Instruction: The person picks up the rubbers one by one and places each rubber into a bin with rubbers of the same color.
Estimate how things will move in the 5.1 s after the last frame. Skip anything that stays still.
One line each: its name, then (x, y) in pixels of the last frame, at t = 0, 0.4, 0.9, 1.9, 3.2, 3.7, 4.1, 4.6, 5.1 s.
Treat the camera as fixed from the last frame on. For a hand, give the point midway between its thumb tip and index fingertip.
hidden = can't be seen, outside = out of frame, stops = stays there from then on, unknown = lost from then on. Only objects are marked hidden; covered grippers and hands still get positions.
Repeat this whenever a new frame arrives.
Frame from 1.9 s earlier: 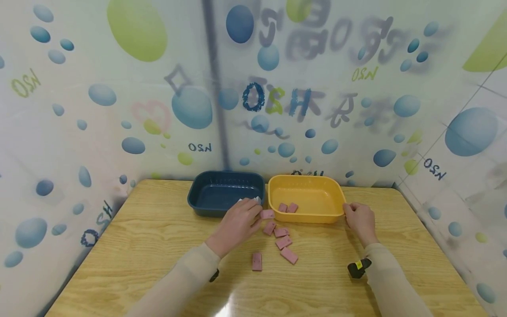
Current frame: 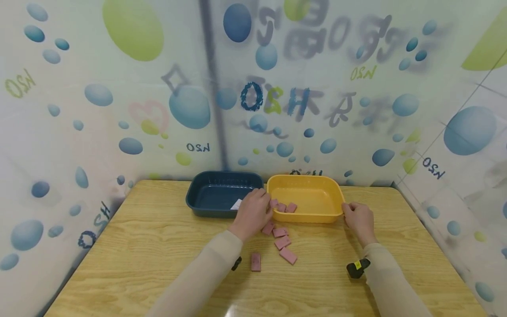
left hand: (265, 206) (268, 204) (269, 200) (269, 204) (258, 224) (256, 234) (255, 242) (255, 250) (253, 257)

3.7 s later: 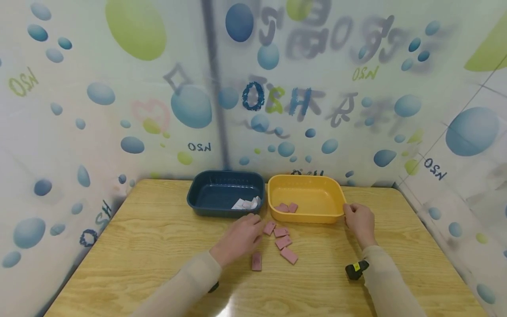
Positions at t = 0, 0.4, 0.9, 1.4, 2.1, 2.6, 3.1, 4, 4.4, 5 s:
pink rectangular rubber: (257, 262) (257, 262) (257, 262) (257, 262) (257, 263) (257, 262) (260, 260) (266, 253) (269, 246) (278, 236)
left hand: (257, 234) (255, 242) (256, 250) (253, 256) (253, 259) (253, 261) (251, 256) (257, 254) (259, 249) (271, 235)

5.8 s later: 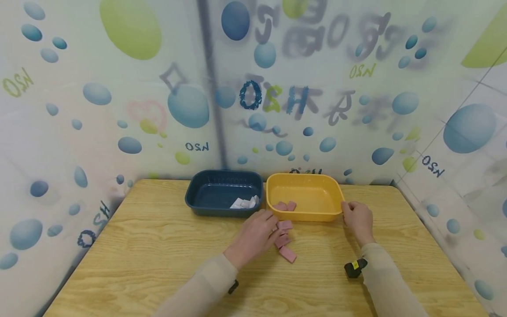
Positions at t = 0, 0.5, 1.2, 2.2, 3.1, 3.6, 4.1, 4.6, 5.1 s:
pink rectangular rubber: (284, 225) (289, 218) (294, 212) (300, 210) stops
left hand: (275, 229) (282, 218) (284, 215) (292, 210) (282, 212) (278, 210) (274, 211) (271, 217) (267, 222)

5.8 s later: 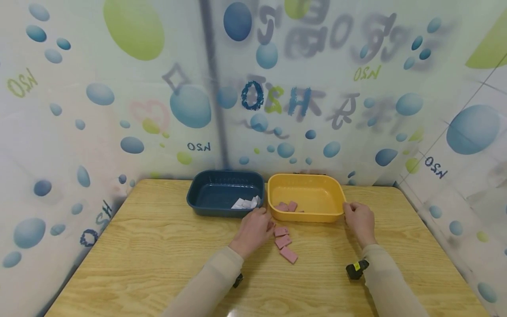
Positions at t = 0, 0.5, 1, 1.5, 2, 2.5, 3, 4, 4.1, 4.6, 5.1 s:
pink rectangular rubber: (271, 228) (271, 228) (271, 227) (271, 227) (271, 226) (272, 226) (276, 219) (283, 208) stops
left hand: (266, 227) (265, 229) (265, 232) (262, 234) (260, 234) (262, 232) (268, 226) (271, 210) (272, 210) (274, 208) (276, 208)

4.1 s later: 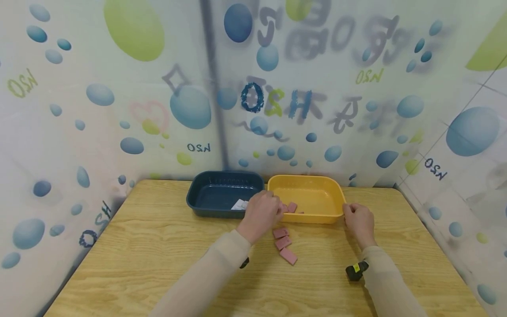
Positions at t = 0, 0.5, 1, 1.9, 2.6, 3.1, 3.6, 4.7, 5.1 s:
left hand: (272, 211) (274, 209) (276, 209) (277, 206) (275, 202) (276, 205) (274, 210) (271, 230) (270, 232)

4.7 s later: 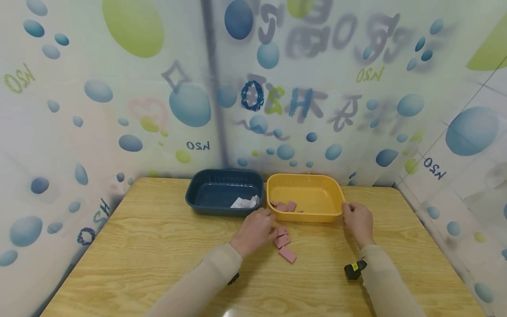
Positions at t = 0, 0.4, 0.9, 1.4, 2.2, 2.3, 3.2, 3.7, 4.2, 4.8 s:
pink rectangular rubber: (280, 231) (280, 231) (280, 231) (280, 231) (282, 232) (282, 232) (281, 230) (282, 227) (285, 224) (289, 219)
left hand: (270, 228) (269, 230) (270, 232) (272, 232) (270, 233) (270, 233) (270, 231) (274, 230) (274, 226) (280, 219)

